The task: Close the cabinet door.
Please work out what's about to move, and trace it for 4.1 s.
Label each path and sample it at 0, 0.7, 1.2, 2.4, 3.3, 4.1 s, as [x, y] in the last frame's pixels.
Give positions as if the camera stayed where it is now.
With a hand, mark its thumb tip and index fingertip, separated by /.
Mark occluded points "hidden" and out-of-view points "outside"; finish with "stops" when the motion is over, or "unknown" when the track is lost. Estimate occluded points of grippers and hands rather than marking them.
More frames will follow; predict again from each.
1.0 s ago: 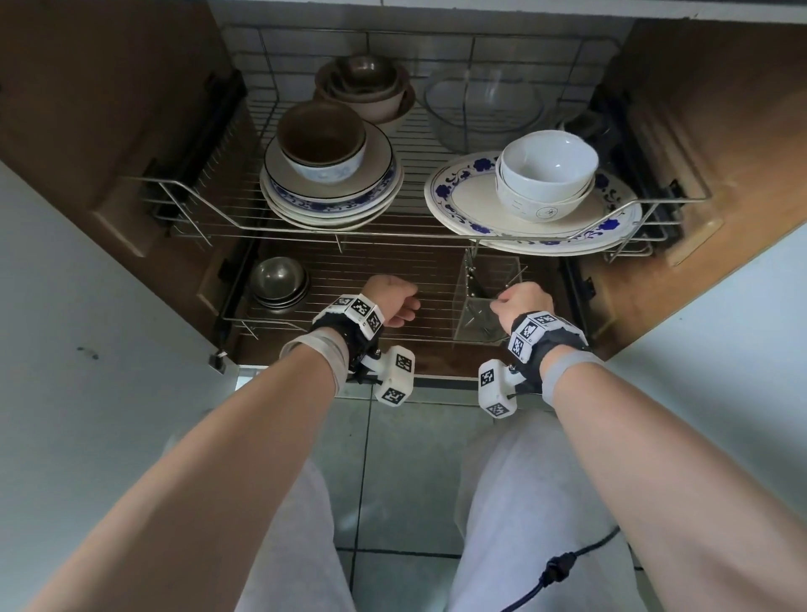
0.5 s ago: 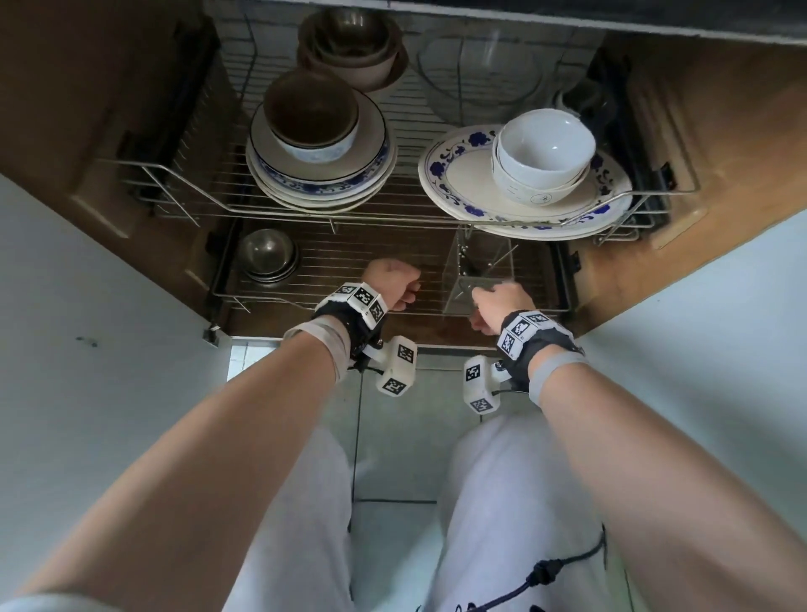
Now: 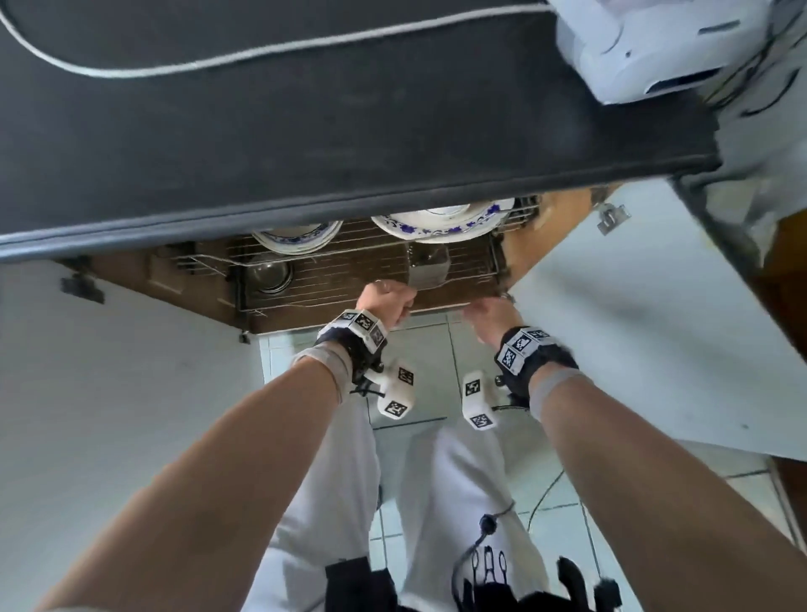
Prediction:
white cabinet door: [656, 326] [679, 308] [622, 310] [381, 256] [432, 245] [406, 246]
white cabinet door: [113, 391] [113, 391] [113, 391] [24, 340] [139, 320] [133, 271]
left hand: [414, 291]/[416, 299] [526, 234]/[479, 156] [529, 242]/[482, 154] [33, 349]/outside [176, 343]/[180, 372] [231, 300]/[231, 254]
right hand: [465, 308]/[461, 318] [713, 330]/[782, 301] [703, 347]/[722, 334] [291, 285]/[324, 251] [365, 333]/[363, 336] [323, 288]/[328, 252]

